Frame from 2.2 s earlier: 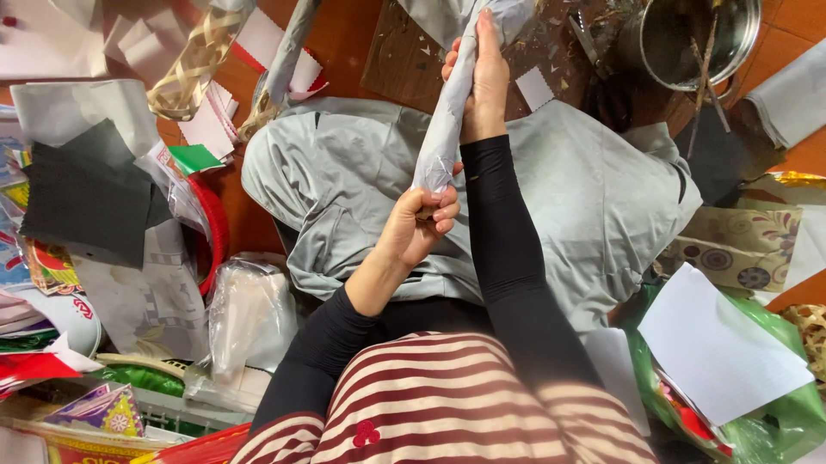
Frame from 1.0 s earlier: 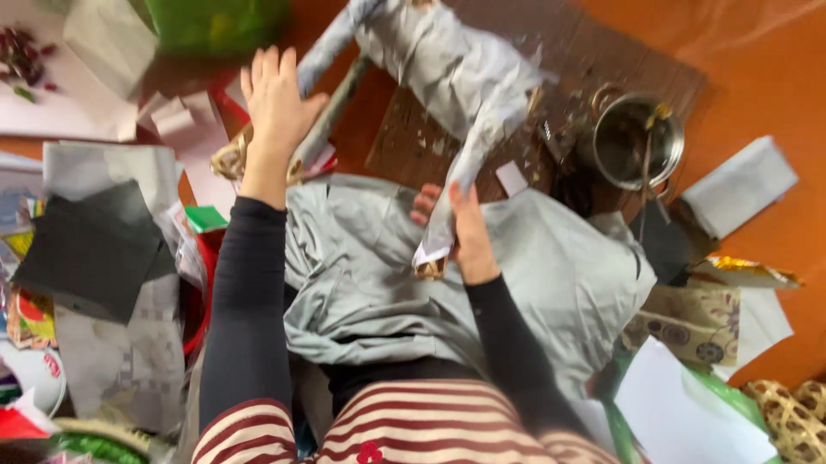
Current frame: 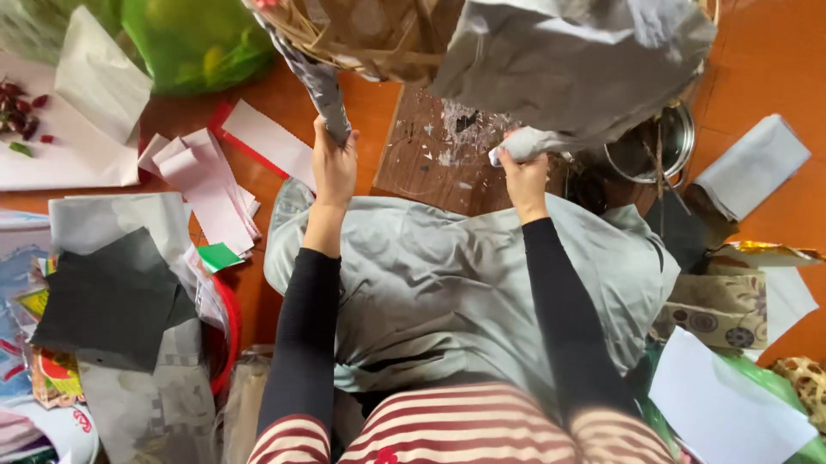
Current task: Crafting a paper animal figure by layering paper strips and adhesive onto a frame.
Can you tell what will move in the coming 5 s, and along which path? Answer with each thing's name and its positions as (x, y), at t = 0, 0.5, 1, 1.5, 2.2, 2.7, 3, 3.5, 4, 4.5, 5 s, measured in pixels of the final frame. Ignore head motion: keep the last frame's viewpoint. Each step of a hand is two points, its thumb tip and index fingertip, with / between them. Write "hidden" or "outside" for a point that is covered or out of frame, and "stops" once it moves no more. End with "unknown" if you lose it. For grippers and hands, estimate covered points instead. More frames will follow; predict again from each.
paper-covered bamboo animal figure: (503, 45) (522, 60) (531, 66) (539, 54) (481, 62) (466, 40) (461, 38) (476, 11) outside (432, 126) (422, 141)
left hand: (355, 132)/(335, 112) (357, 127)/(326, 98) (355, 128)/(343, 110) (359, 126)/(344, 106) (355, 142)/(349, 131) (353, 134)/(342, 122) (355, 130)/(334, 109) (358, 163)/(335, 133) (302, 159)/(275, 123) (273, 184)/(243, 175) (260, 199)/(233, 196)
right hand: (498, 153)/(505, 141) (503, 179)/(521, 149) (498, 152)/(506, 149) (517, 156)/(528, 134) (532, 135)/(541, 116) (512, 104)/(518, 89) (513, 138)/(518, 125) (494, 170)/(526, 144) (488, 213)/(492, 187) (481, 276)/(458, 265) (484, 285)/(455, 282)

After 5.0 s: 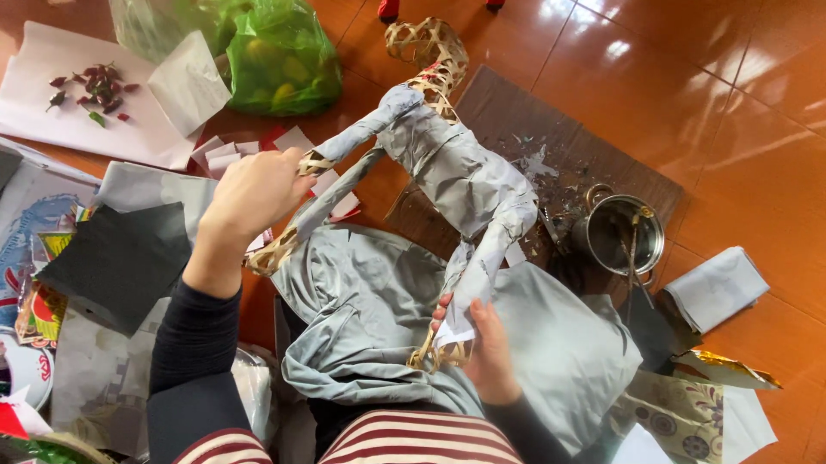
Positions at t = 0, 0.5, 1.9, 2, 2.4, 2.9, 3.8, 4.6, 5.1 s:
paper-covered bamboo animal figure: (452, 168) (441, 167) (394, 83) stops
black paper sheet: (648, 329) (648, 329) (648, 329) (648, 329) (648, 329) (660, 338) (605, 289) (434, 293) (419, 287)
left hand: (313, 180)/(293, 174) (302, 191)/(280, 186) (434, 368)/(422, 362) (430, 368)/(417, 363) (437, 358)/(429, 359) (441, 357)/(431, 357) (492, 356)/(501, 300) (412, 303)/(418, 288) (397, 292)/(406, 282)
right hand: (477, 300)/(451, 296) (463, 307)/(444, 302) (602, 313)/(585, 331) (633, 327)/(621, 339) (625, 328)/(630, 335) (618, 300)/(624, 305) (543, 329)/(550, 330) (491, 282)/(489, 288) (476, 280)/(471, 280)

